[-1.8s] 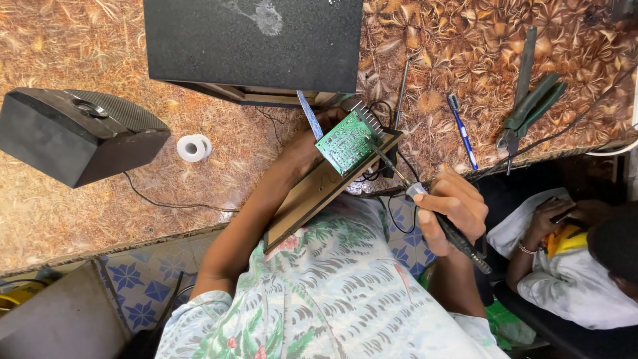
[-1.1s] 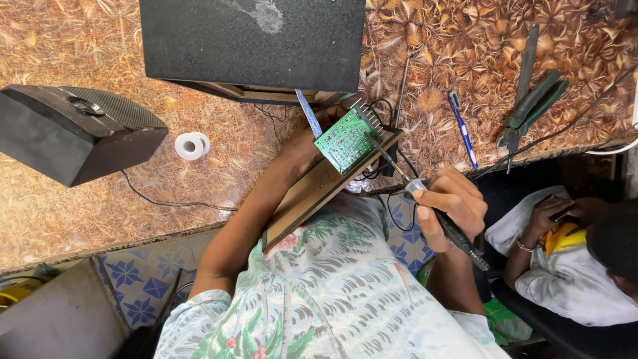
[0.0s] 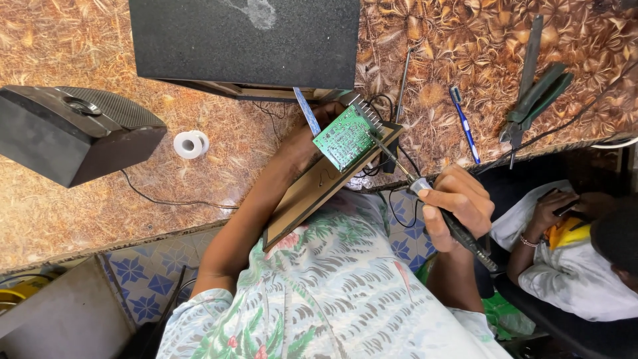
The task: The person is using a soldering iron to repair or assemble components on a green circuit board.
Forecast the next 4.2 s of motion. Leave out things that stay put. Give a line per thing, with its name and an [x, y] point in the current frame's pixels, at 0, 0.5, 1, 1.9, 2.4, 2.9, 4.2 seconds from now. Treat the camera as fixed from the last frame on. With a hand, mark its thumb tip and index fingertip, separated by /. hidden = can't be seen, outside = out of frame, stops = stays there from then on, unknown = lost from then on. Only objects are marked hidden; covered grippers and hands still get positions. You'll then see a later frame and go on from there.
black-handled soldering iron: [433, 201] [467, 192] [457, 163] [463, 168] [458, 130] [465, 170] [456, 175]
right hand: [426, 207]/[416, 196] [460, 217]/[471, 194] [455, 168]/[458, 160] [456, 174]/[456, 166] [448, 128]/[448, 120] [468, 176]/[473, 167] [453, 178]/[455, 169]

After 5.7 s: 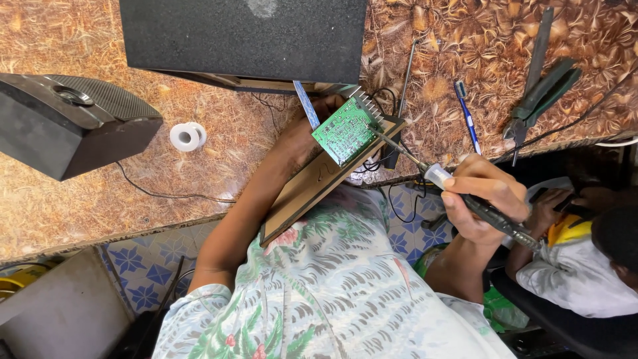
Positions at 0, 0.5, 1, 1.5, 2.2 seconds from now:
black-handled soldering iron: [450, 185] [447, 183] [478, 128] [463, 174] [452, 178]
right hand: [444, 194]/[451, 181] [436, 189]/[443, 179] [463, 117]/[472, 110] [467, 178]/[466, 169] [450, 183]/[452, 173]

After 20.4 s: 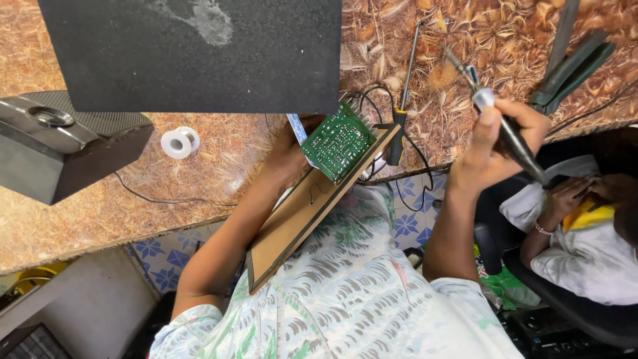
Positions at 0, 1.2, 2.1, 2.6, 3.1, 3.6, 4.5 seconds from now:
black-handled soldering iron: [493, 112] [484, 135] [486, 139] [491, 138] [490, 137] [492, 150] [492, 145]
left hand: [331, 130]/[333, 121] [331, 133]/[327, 121] [332, 131]/[327, 118] [333, 132]/[326, 117] [332, 127]/[322, 115] [334, 131]/[330, 117] [336, 131]/[327, 115]
right hand: [496, 114]/[503, 109] [501, 128]/[489, 125] [494, 135]/[493, 128] [489, 131]/[492, 124] [483, 129]/[489, 121] [486, 145]/[487, 138] [491, 138]/[494, 130]

